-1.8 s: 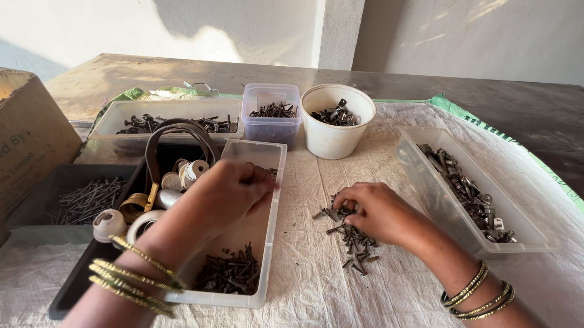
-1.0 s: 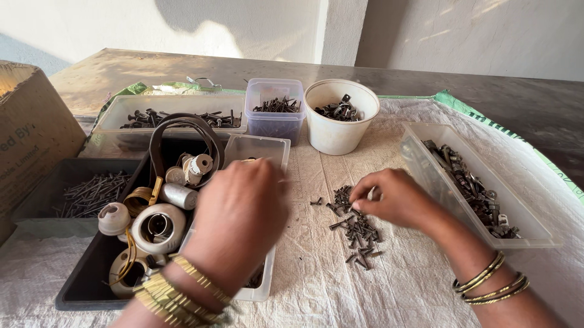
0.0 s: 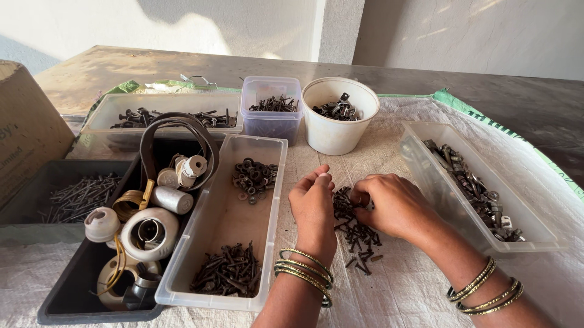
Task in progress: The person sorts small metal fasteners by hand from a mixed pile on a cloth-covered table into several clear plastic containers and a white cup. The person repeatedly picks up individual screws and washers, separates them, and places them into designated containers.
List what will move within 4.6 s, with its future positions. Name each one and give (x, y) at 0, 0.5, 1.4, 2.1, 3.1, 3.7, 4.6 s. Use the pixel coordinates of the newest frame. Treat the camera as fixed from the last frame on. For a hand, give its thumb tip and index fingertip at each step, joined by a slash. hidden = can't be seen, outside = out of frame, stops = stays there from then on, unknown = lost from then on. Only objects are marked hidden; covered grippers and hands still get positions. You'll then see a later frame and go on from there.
left hand: (324, 179)/(327, 168) (325, 172)/(325, 167) (310, 183)/(320, 172) (313, 180)/(325, 175) (321, 184)/(331, 176) (323, 182)/(331, 172) (326, 182)/(334, 174)
right hand: (360, 214)/(357, 201) (360, 196)/(360, 190) (357, 199)/(345, 189) (348, 185)/(346, 176) (367, 184)/(363, 178) (372, 214)/(371, 206) (367, 205)/(367, 200)

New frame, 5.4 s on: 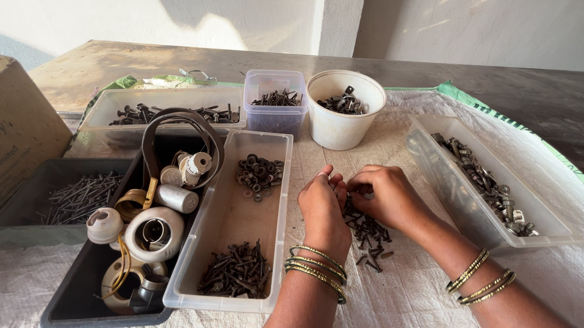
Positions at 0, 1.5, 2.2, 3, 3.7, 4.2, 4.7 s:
left hand: (324, 177)/(331, 166) (243, 244)/(247, 260) (365, 184)/(366, 175) (322, 177)/(333, 167) (332, 176)/(342, 170) (325, 177)/(332, 169) (330, 178)/(339, 170)
right hand: (356, 197)/(350, 185) (350, 205)/(346, 195) (332, 211)/(330, 193) (356, 194)/(353, 185) (360, 180)/(353, 166) (374, 198)/(363, 188) (364, 179)/(358, 169)

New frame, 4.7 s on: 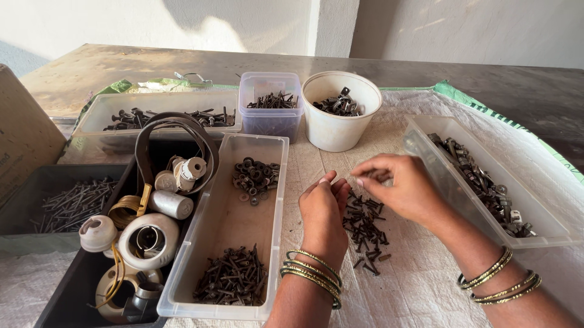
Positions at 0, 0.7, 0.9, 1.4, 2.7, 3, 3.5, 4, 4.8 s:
left hand: (325, 181)/(334, 173) (323, 184)/(323, 172) (323, 182)/(332, 175) (302, 180)/(308, 170) (320, 182)/(327, 172) (325, 181)/(337, 176) (321, 184)/(330, 173) (318, 181)/(323, 169) (321, 182)/(328, 171)
right hand: (359, 182)/(353, 172) (361, 194)/(359, 187) (361, 176)/(358, 168) (359, 211)/(334, 206) (366, 188)/(361, 182) (353, 178)/(346, 166) (369, 186)/(361, 181) (355, 205)/(347, 199) (375, 215)/(369, 206)

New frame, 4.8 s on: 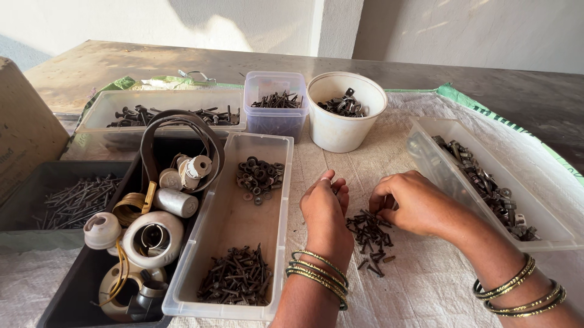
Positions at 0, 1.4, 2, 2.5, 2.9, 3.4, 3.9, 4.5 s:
pile of dark screws: (369, 232) (369, 232) (369, 232) (369, 232) (369, 232) (376, 236) (376, 230) (375, 218)
left hand: (326, 182)/(332, 171) (327, 182)/(333, 173) (343, 182)/(352, 175) (356, 194)/(355, 194) (275, 241)/(271, 251) (260, 229)/(267, 237) (383, 182)/(374, 171) (339, 177)/(343, 172)
right hand: (379, 216)/(373, 208) (369, 222)/(362, 207) (373, 179)/(370, 170) (372, 191)/(372, 186) (369, 199)/(368, 191) (375, 261)/(376, 226) (385, 201)/(388, 205) (382, 182)/(380, 176)

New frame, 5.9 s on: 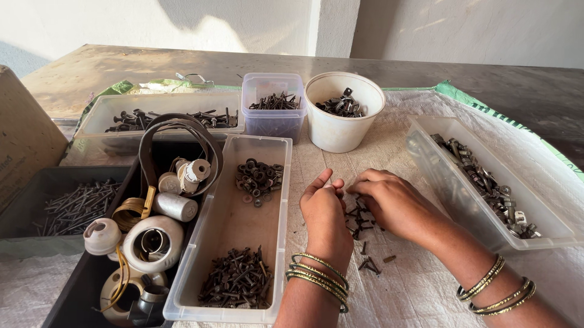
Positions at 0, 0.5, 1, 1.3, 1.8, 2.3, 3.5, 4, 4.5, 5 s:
left hand: (332, 191)/(331, 171) (324, 180)/(330, 171) (307, 179)/(312, 167) (313, 179)/(317, 169) (326, 180)/(334, 171) (333, 182)/(343, 175) (342, 185)/(350, 179) (321, 184)/(328, 173) (317, 180)/(328, 171) (314, 180)/(323, 171)
right hand: (372, 201)/(352, 192) (358, 186)/(354, 178) (345, 217)/(334, 211) (357, 205)/(346, 198) (384, 194)/(361, 187) (379, 189)/(365, 180) (368, 195)/(364, 187) (396, 265)/(393, 253) (356, 217)/(352, 205) (361, 229)/(359, 221)

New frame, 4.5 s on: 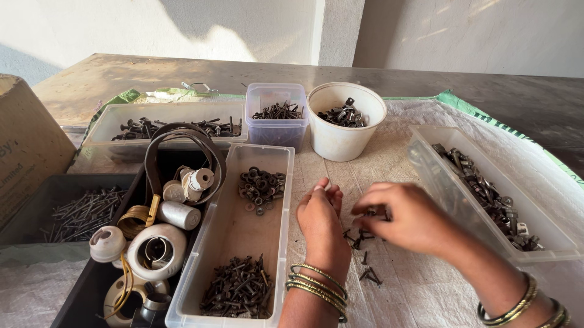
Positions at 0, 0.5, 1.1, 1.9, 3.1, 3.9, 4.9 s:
handful of dark screws: hidden hidden hidden (348, 213) (361, 223) (251, 279) (240, 283)
left hand: (318, 188)/(329, 179) (315, 188)/(324, 179) (316, 188)/(325, 178) (335, 193)/(348, 187) (357, 197)/(369, 199) (256, 263)/(258, 273) (342, 193)/(341, 183)
right hand: (356, 226)/(353, 213) (362, 237)/(360, 229) (362, 246)/(349, 236) (372, 193)/(363, 178) (375, 188)/(369, 181) (369, 202)/(365, 195) (371, 231)/(363, 218)

